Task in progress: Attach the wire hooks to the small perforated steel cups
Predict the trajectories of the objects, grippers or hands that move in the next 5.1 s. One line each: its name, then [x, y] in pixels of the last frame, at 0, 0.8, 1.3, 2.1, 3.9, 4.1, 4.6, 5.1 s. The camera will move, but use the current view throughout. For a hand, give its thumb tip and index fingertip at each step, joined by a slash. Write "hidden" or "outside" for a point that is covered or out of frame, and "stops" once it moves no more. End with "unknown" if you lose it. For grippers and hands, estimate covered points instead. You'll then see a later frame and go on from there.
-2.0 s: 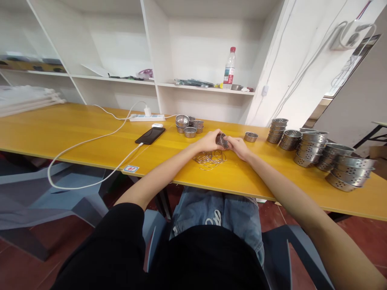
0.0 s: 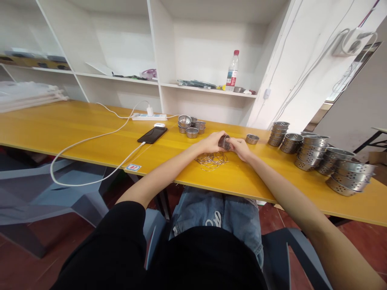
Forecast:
small perforated steel cup: [225, 143] [224, 141] [224, 141] hidden [193, 128] stops
small perforated steel cup: [252, 139] [252, 139] [252, 139] [252, 139] hidden [239, 146] [239, 147] [225, 148]
left hand: [226, 151]/[228, 140] [224, 150]/[225, 138] [228, 150]/[227, 138] [204, 129]/[198, 125] [222, 134]/[219, 130] [224, 138]/[222, 133] [227, 143]/[225, 137] [230, 153]/[227, 138]
right hand: [224, 139]/[233, 147] [228, 134]/[231, 138] [224, 135]/[222, 142] [234, 138]/[233, 140] unknown

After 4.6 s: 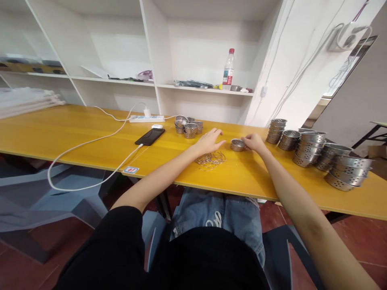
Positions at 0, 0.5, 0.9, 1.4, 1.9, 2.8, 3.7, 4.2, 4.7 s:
small perforated steel cup: [237, 145] [223, 147] [221, 145] [221, 142] stops
thin wire hook: hidden hidden [246, 146] [240, 145] [233, 145] [229, 134] [227, 138] [226, 138] hidden
left hand: [225, 141]/[223, 136] [228, 152]/[224, 137] [225, 151]/[222, 136] [224, 148]/[224, 133] [224, 149]/[226, 135] [223, 150]/[225, 131] [222, 149]/[226, 129] stops
right hand: [241, 138]/[242, 144] [253, 144]/[248, 142] [249, 148]/[248, 150] unknown

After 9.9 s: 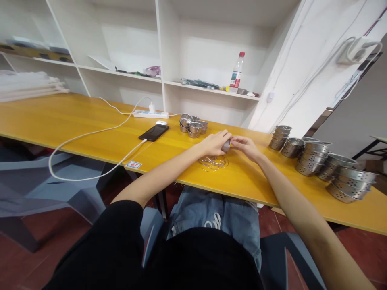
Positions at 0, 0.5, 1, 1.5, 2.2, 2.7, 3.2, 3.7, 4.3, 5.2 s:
small perforated steel cup: [226, 145] [227, 146] [225, 146] [225, 146] [227, 141] [227, 140] [226, 140] [222, 131] [209, 128] [194, 123]
left hand: [224, 152]/[229, 143] [225, 154]/[229, 143] [225, 154]/[229, 143] [225, 154]/[228, 143] [231, 152]/[229, 139] [234, 150]/[229, 137] [231, 149]/[228, 137] [227, 137]/[224, 125] [203, 125]/[201, 122] [222, 130]/[221, 126]
right hand: [231, 143]/[231, 143] [230, 142]/[237, 148] [230, 142]/[237, 149] [231, 141]/[232, 143] [229, 139]/[231, 139] [228, 138]/[232, 137] [229, 142]/[227, 141] [233, 137]/[230, 136] [229, 147]/[226, 144] [304, 142]/[325, 133]

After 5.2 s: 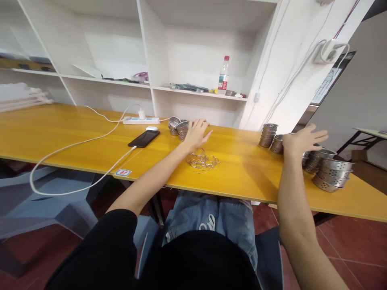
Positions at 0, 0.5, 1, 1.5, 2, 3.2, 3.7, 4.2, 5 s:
stack of perforated steel cups: [293, 152] [291, 152] [249, 141] [236, 137] [224, 130] [239, 139] [237, 130] [240, 142] [249, 147]
left hand: [211, 131]/[210, 127] [209, 132]/[210, 129] [211, 135]/[212, 131] [219, 143]/[218, 135] [224, 147]/[215, 126] [220, 146]/[218, 148] [218, 146]/[215, 147] [219, 145]/[212, 148] [218, 144]/[213, 139]
right hand: [289, 136]/[307, 127] [284, 136]/[294, 136] [241, 139]/[246, 132] [231, 140]/[235, 129] [218, 133]/[224, 125] [232, 143]/[239, 136] [232, 134]/[236, 132] [233, 141]/[242, 145] [246, 149]/[247, 142]

